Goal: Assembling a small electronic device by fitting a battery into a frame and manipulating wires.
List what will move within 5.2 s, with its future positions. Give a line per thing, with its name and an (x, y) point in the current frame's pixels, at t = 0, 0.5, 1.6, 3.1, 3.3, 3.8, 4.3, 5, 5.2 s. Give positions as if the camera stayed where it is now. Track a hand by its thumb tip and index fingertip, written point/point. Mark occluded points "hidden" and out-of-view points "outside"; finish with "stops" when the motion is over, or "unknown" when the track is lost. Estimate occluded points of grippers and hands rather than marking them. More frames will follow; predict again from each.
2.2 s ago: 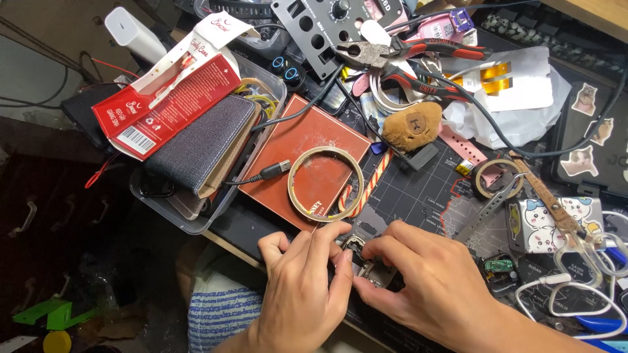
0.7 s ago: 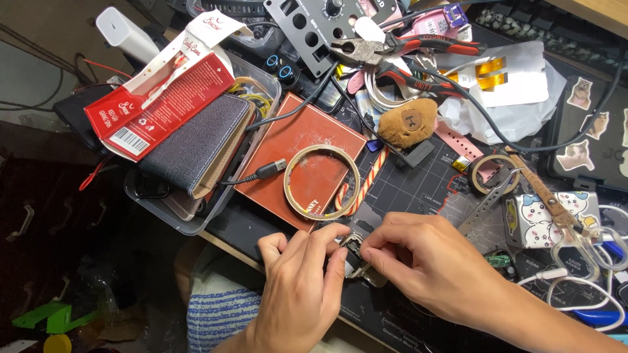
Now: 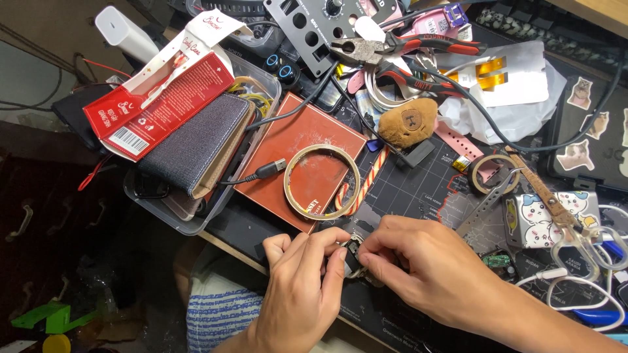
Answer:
left hand: (342, 250)/(347, 240) (343, 250)/(348, 240) (344, 252)/(348, 242) (345, 253)/(352, 246) (347, 254)/(354, 247) (347, 252)/(352, 244) (348, 254)/(353, 246) (353, 275)/(357, 246) (358, 270)/(351, 258)
right hand: (362, 260)/(366, 266) (363, 261)/(366, 265) (368, 263)/(369, 272) (367, 263)/(371, 272) (368, 264)/(372, 273) (369, 263)/(370, 274) (371, 267)/(373, 275) (366, 266)/(373, 279) (370, 265)/(366, 275)

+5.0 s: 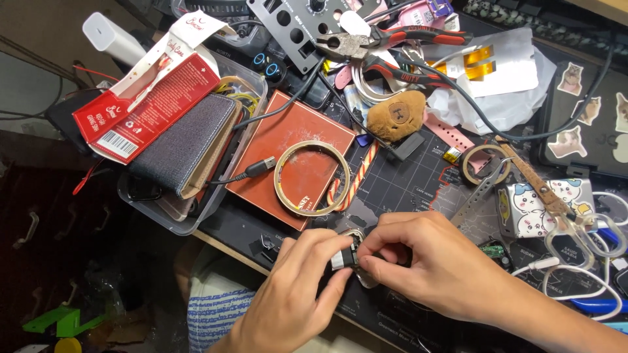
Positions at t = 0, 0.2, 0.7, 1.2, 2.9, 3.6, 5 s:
blue-handled flush cutters: hidden hidden hidden hidden (488, 302) (406, 265) hidden
left hand: (346, 271)/(349, 241) (349, 265)/(343, 253) (347, 255)/(349, 244) (347, 253)/(349, 246) (349, 253)/(350, 250) (350, 244)/(354, 253) (352, 255)/(357, 247)
right hand: (359, 261)/(366, 274) (362, 260)/(359, 270) (362, 257)/(357, 265) (374, 237)/(368, 246) (504, 340)/(520, 312) (453, 258)/(464, 253) (354, 225)/(402, 235)

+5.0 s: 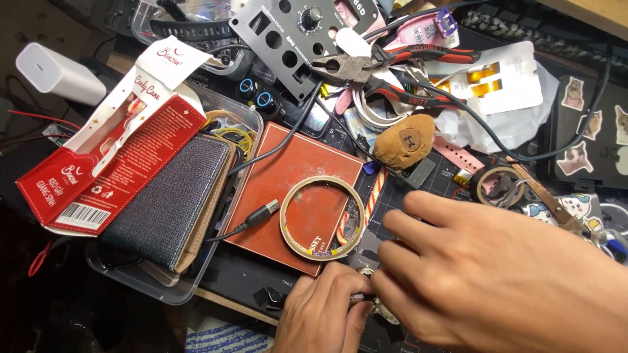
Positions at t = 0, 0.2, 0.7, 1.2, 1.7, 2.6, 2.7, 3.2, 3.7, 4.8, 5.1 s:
small black and silver battery: (361, 296) (361, 296) (353, 291) (335, 300) (320, 311) (326, 305) stops
blue-handled flush cutters: hidden hidden hidden (363, 345) (360, 340) (363, 334) (364, 333) (372, 327) (373, 327) outside (412, 317)
left hand: (366, 300)/(369, 290) (367, 301)/(369, 289) (361, 292)/(366, 287) (343, 297)/(341, 295) (331, 308)/(330, 305) (339, 298)/(335, 298) (340, 298)/(335, 299) (343, 296)/(338, 298) stops
right hand: (377, 285)/(428, 288) (391, 281)/(434, 284) unknown

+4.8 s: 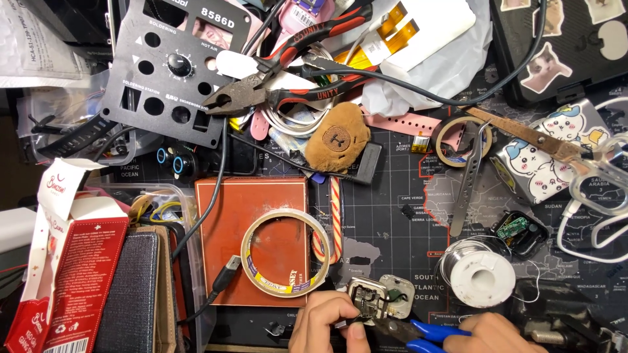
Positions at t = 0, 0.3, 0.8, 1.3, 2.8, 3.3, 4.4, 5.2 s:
blue-handled flush cutters: (411, 334) (441, 300) (409, 307) (412, 299) (428, 331) (410, 326) stops
left hand: (354, 314)/(355, 312) (355, 313)/(357, 315) (354, 321)/(363, 295) (351, 318)/(358, 288) (358, 320)/(363, 303) (368, 319)/(362, 305) (365, 316)/(364, 311) (361, 315)/(362, 312)
right hand: outside (438, 317)/(469, 327) (412, 338)/(440, 330) (414, 332)/(443, 323) (479, 338)/(474, 334) (450, 329)/(451, 349) (437, 338)/outside (434, 327)/outside

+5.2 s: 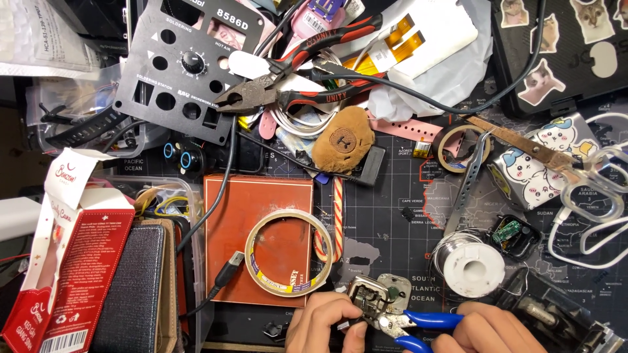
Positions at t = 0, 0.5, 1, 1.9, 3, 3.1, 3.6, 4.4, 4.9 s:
right hand: (427, 328)/outside (403, 336)/outside (406, 336)/outside (404, 337)/outside (399, 346)/(413, 306) (400, 347)/(413, 306) (401, 345)/(413, 309) (401, 345)/(433, 337) (402, 341)/(437, 339)

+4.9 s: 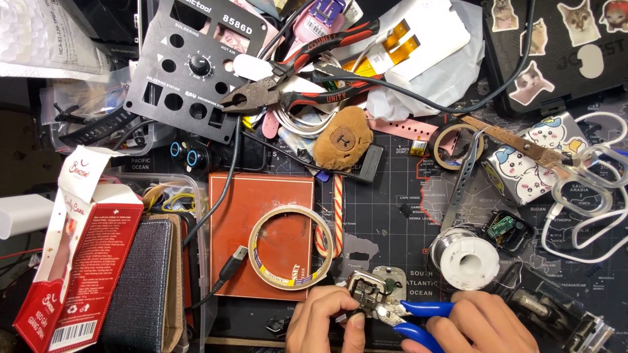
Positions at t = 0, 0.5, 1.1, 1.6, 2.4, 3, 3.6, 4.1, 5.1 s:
small metal smartwatch frame: (367, 290) (367, 292) (367, 298) (367, 298) (367, 298) (367, 298) (372, 294) (370, 296) (377, 301)
small black and silver battery: (346, 315) (347, 316) (344, 322) hidden hidden hidden hidden (356, 319) (364, 321)
blue-handled flush cutters: (400, 317) (403, 323) (435, 327) outside outside outside outside outside hidden
large thin tape roll: (290, 247) (290, 247) (290, 247) (290, 247) (301, 253) (308, 257) (319, 275) stops
left hand: (356, 307)/(355, 305) (357, 309)/(357, 305) (344, 335)/(343, 314) outside (354, 277)/(375, 255) (349, 306)/(343, 296) (365, 347)/(363, 340) (363, 331)/(362, 332) (382, 326)/(368, 347)
right hand: (400, 333)/(434, 331) (405, 339)/(440, 338) outside outside outside (511, 329)/(520, 314) (394, 300)/(376, 288) (387, 299)/(366, 297) (387, 310)/(374, 305)

